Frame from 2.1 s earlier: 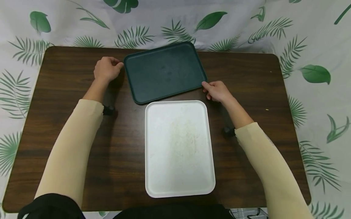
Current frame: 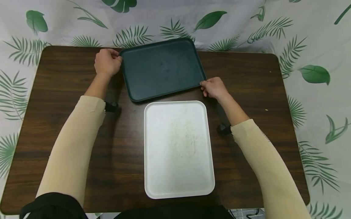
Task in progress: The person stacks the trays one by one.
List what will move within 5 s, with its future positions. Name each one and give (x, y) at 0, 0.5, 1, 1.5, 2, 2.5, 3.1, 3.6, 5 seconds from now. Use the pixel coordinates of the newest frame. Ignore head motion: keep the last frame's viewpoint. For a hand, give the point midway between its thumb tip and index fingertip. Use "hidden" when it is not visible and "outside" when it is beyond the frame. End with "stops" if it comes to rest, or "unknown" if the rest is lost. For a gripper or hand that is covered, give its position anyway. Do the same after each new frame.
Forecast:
dark green tray: (162, 69) (162, 66) (166, 72) (168, 82) (171, 94) (173, 110) (176, 120) (179, 134) (180, 148)
left hand: (121, 55) (118, 51) (120, 62) (118, 81) (120, 103) (125, 133) (133, 155) (143, 177) (148, 196)
right hand: (203, 86) (206, 84) (212, 87) (218, 89) (222, 90) (222, 93) (221, 92) (217, 96) (211, 105)

